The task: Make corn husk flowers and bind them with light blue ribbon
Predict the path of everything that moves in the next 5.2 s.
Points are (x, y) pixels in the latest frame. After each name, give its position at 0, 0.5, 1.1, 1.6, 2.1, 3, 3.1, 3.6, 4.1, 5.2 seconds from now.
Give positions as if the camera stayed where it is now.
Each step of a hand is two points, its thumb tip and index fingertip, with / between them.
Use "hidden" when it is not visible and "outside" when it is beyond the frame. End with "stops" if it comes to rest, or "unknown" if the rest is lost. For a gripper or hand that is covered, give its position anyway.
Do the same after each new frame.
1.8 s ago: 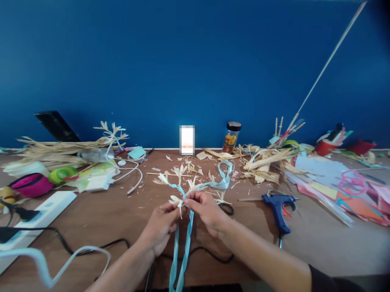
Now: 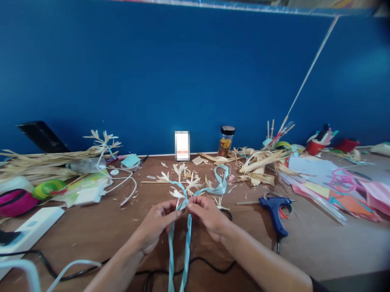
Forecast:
corn husk flower sprig with blue-wrapped stem: (183, 188) (216, 158) (219, 160) (186, 188) (181, 188) (132, 162) (129, 159) (173, 177) (176, 177) (180, 179)
long light blue ribbon: (187, 247) (173, 221) (176, 213) (157, 192) (157, 193) (158, 196) (153, 195) (150, 188) stops
single corn husk flower: (219, 204) (219, 204) (219, 204) (219, 204) (219, 204) (219, 204) (219, 204) (219, 204) (205, 188) (189, 180)
left hand: (183, 212)/(186, 205) (159, 229)/(164, 225) (159, 208)/(161, 190) (189, 207)/(189, 200) (185, 207)/(186, 207) (148, 181)/(146, 177) (143, 179)/(141, 176) (178, 195)/(179, 192) (181, 194)/(182, 199) (182, 197)/(186, 199)
right hand: (187, 204)/(188, 206) (219, 177)/(221, 181) (220, 182)/(222, 185) (189, 204)/(192, 206) (185, 207)/(187, 208) (215, 187)/(212, 183) (227, 189)/(224, 188) (229, 207)/(228, 211) (210, 196)/(208, 198) (184, 194)/(188, 197)

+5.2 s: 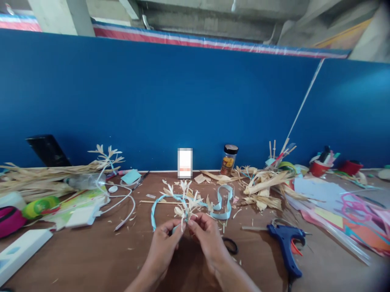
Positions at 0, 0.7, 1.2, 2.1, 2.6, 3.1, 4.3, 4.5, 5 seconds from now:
corn husk flower sprig with blue-wrapped stem: (183, 201) (185, 202) (185, 204) (185, 208) (191, 212) stops
long light blue ribbon: (154, 208) (157, 207) (157, 208) (158, 208) (158, 210) (155, 212) (158, 218) stops
single corn husk flower: (193, 203) (196, 205) (194, 206) (199, 210) (203, 216) (201, 216) (199, 220) stops
left hand: (186, 223)/(189, 225) (187, 224)/(190, 229) (187, 223)/(189, 229) (188, 227)/(187, 232) (189, 234)/(190, 230) (189, 231)/(191, 233) (195, 238)/(193, 244) (196, 238)/(193, 244) (195, 239)/(194, 240)
right hand: (188, 220)/(192, 223) (189, 222)/(190, 222) (190, 221)/(192, 223) (195, 216)/(188, 221) (194, 222)/(192, 229) (194, 225)/(190, 230) (191, 229)/(192, 228) stops

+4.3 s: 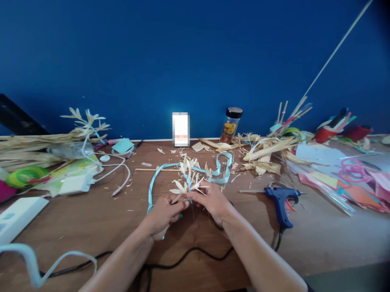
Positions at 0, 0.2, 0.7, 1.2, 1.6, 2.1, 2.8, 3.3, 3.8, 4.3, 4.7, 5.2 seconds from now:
corn husk flower sprig with blue-wrapped stem: (186, 178) (186, 179) (188, 178) (187, 179) (187, 179) (187, 180) (179, 175) (177, 177) (176, 176) (175, 174) (168, 172) (172, 174)
single corn husk flower: (196, 185) (196, 184) (196, 185) (193, 183) hidden hidden (190, 178) stops
left hand: (192, 202)/(190, 206) (193, 201)/(190, 206) (192, 202)/(191, 203) (192, 202)/(188, 204) (193, 202)/(188, 204) (192, 201)/(186, 208) (186, 193)/(184, 197) (185, 193)/(186, 197) (184, 193)/(184, 196) (182, 191)/(182, 194) (177, 188)/(176, 192) (180, 190)/(179, 193)
right hand: (187, 194)/(189, 193) (188, 194)/(192, 192) (188, 194)/(192, 191) (187, 196)/(193, 190) (189, 193)/(200, 186) (188, 194)/(199, 186) (186, 194)/(187, 195) (185, 193)/(186, 194) (185, 193)/(185, 194) (185, 193)/(185, 193) (202, 182)/(198, 183) (193, 190)/(190, 192)

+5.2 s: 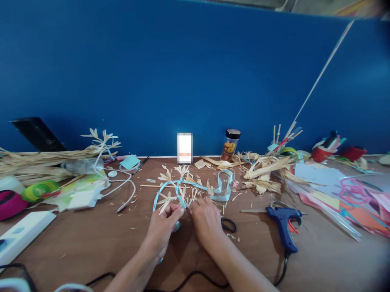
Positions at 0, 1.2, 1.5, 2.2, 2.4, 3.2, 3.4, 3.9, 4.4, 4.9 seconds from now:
corn husk flower sprig with blue-wrapped stem: (177, 191) (173, 190) (177, 189) (178, 190) (179, 190) (182, 190) (182, 189) (184, 189) (186, 188) (187, 190)
left hand: (184, 207)/(183, 210) (181, 206)/(181, 209) (184, 208)/(185, 212) (186, 209)/(186, 213) (186, 209)/(186, 213) (187, 211)/(191, 209) (186, 211)/(190, 211) stops
right hand: (196, 208)/(193, 210) (187, 205)/(190, 204) (187, 205)/(188, 205) (186, 207)/(188, 208) (186, 206)/(190, 208) (187, 207)/(191, 208) (187, 207)/(190, 207) (188, 205)/(190, 205) (188, 206)/(190, 203) (189, 203)/(191, 204)

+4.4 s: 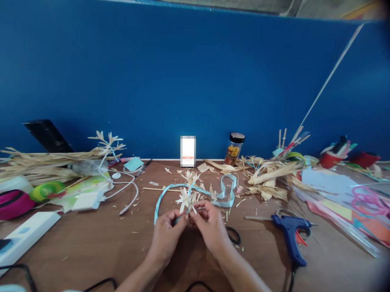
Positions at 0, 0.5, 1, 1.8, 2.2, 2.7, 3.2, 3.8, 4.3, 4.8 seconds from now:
corn husk flower sprig with blue-wrapped stem: (188, 193) (190, 195) (188, 193) (185, 192) (185, 193) (186, 194) (188, 195) (191, 196) (195, 192) (273, 172)
long light blue ribbon: (158, 204) (158, 204) (158, 204) (159, 204) (159, 204) (159, 205) (161, 204) (160, 204) (158, 205) (188, 184)
single corn husk flower: (192, 203) (196, 202) (198, 201) (198, 201) (197, 202) (197, 201) (197, 203) (201, 203) (207, 198) (288, 188)
left hand: (189, 215)/(191, 217) (190, 214)/(191, 217) (191, 214)/(190, 217) (189, 211)/(189, 214) (188, 212)/(192, 213) (189, 211)/(189, 217) (190, 213)/(189, 220) (189, 215)/(190, 217) (190, 219)/(187, 223) (138, 171)/(132, 178)
right hand: (191, 212)/(193, 208) (192, 209)/(194, 210) (192, 209)/(193, 208) (194, 208)/(195, 208) (195, 209)/(197, 208) (192, 213)/(196, 208) (190, 215)/(193, 210) (192, 215)/(192, 215) (198, 211)/(199, 213) (268, 194)/(273, 193)

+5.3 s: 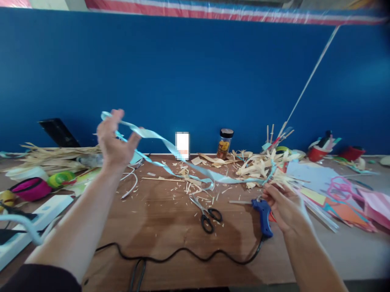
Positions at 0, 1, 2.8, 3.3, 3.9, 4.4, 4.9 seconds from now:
corn husk flower sprig with blue-wrapped stem: (268, 169) (180, 187) (171, 183) (172, 185) (173, 188) (173, 189) (173, 192)
long light blue ribbon: (171, 148) (142, 195) (143, 193) (144, 191) stops
single corn husk flower: (277, 180) (188, 196) (185, 191) (182, 190) (187, 192) (186, 195) (185, 196)
left hand: (143, 129)/(124, 113) (179, 206)/(185, 202) (177, 198)/(180, 201) (178, 203)/(179, 205) (179, 203)/(180, 208) (180, 206)/(179, 210) (181, 207)/(182, 205)
right hand: (262, 184)/(267, 183) (182, 206)/(182, 203) (177, 200)/(181, 196) (176, 202)/(181, 204) (180, 201)/(182, 201) (178, 205)/(181, 204) (178, 206)/(178, 201)

